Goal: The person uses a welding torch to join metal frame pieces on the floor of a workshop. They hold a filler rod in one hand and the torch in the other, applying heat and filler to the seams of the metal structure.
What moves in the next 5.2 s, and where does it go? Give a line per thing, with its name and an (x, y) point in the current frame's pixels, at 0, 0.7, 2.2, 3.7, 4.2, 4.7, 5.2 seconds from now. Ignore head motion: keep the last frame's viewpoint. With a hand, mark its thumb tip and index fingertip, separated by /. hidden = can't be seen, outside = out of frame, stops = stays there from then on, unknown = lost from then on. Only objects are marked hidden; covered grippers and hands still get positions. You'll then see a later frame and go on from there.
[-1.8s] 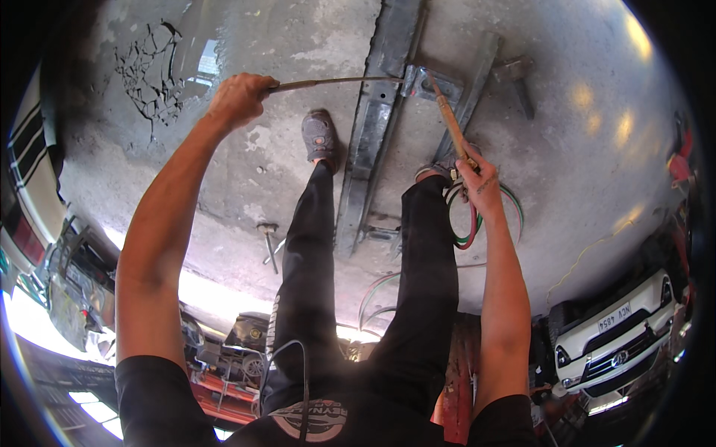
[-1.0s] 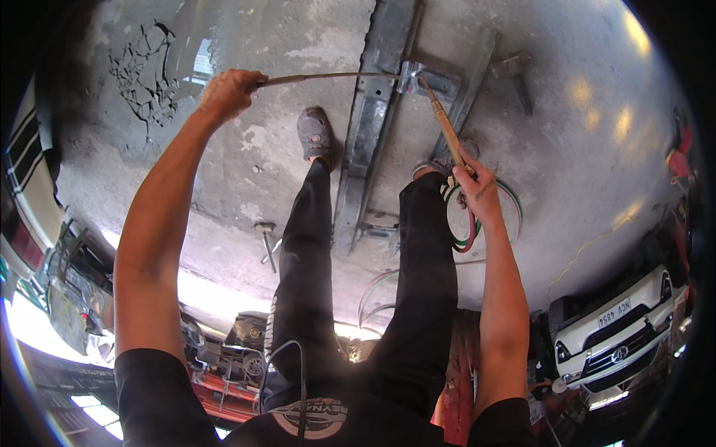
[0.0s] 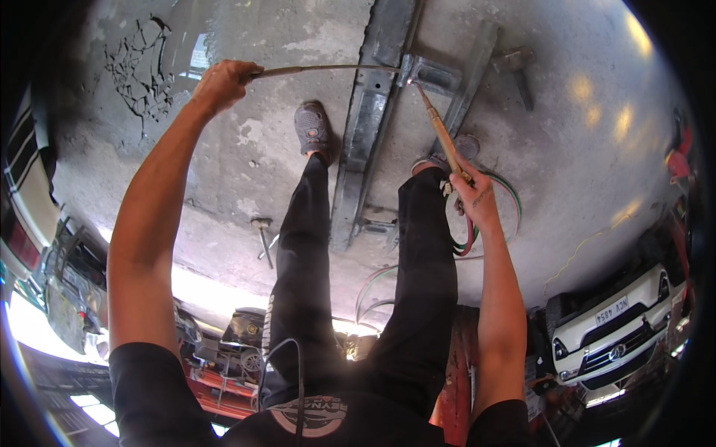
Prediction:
brass welding torch: (443, 135) (442, 138) (450, 115) (446, 128) (442, 136) (442, 137) (449, 117)
red and green twin gas hose: (463, 253) (463, 253) (462, 238) (462, 247) (460, 251) (460, 251) (458, 240)
right hand: (454, 176)/(456, 157) (453, 178)/(454, 159) (459, 156)/(460, 137) (455, 169)/(457, 149) (453, 178)/(455, 158) (452, 179)/(456, 159) (457, 160)/(461, 140)

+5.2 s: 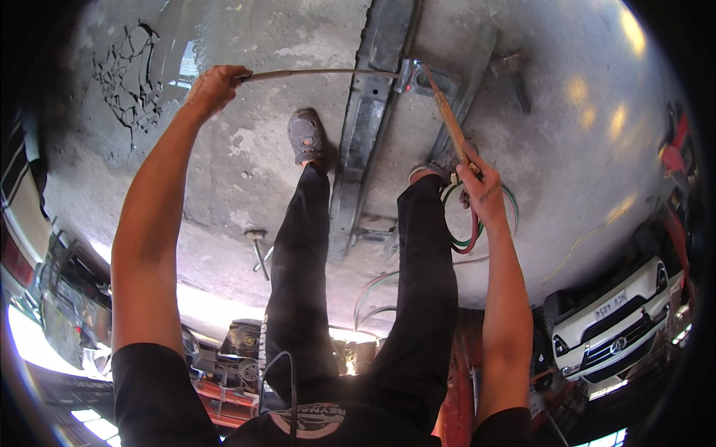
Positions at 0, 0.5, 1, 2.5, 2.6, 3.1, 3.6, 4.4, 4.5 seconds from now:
brass welding torch: (451, 123) (475, 166) (545, 295) (635, 264) (631, 262) (582, 312) (495, 267) (482, 214) (476, 217)
thin metal filler rod: (313, 72) (301, 109) (209, 235) (354, 330) (376, 324) (435, 308) (432, 291) (439, 250) (435, 254)
red and green twin gas hose: (463, 249) (468, 293) (462, 398) (588, 344) (591, 340) (582, 346) (545, 328) (514, 285) (510, 287)
left hand: (234, 84)/(246, 73) (234, 152)/(239, 143) (200, 272)/(198, 270) (369, 356)/(369, 352) (389, 351)/(387, 346) (449, 329)/(447, 323) (455, 302)/(449, 295) (475, 249)/(473, 245) (472, 252)/(471, 247)
right hand: (461, 168)/(463, 147) (472, 231)/(487, 194) (497, 359)/(536, 328) (616, 310)/(630, 272) (615, 307)/(628, 269) (582, 342)/(601, 301) (530, 308)/(531, 269) (511, 258)/(513, 218) (508, 261)/(509, 222)

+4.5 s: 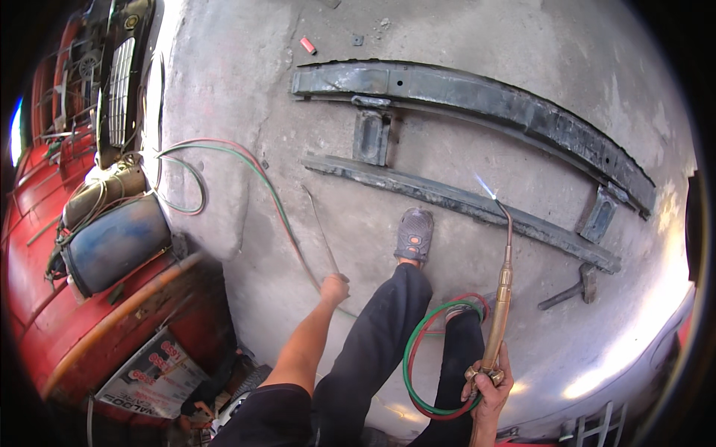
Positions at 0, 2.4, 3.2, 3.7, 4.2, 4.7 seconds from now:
brass welding torch: (503, 296) (500, 315) (455, 290) (496, 285) (466, 264) (380, 230)
thin metal filler rod: (321, 232) (386, 254) (384, 256) (369, 254) (310, 216) (298, 187)
red and green twin gas hose: (412, 391) (388, 439) outside outside (381, 443) (303, 405)
left hand: (345, 286)/(347, 281) (356, 329)/(354, 324) (363, 330)/(358, 321) (359, 324)/(364, 324) (312, 286)/(320, 286) (285, 232)/(295, 234)
right hand: (481, 373)/(500, 340) (439, 407)/(485, 372) (410, 408)/(459, 360) (452, 416)/(496, 358) (432, 394)/(477, 340) (339, 347)/(387, 304)

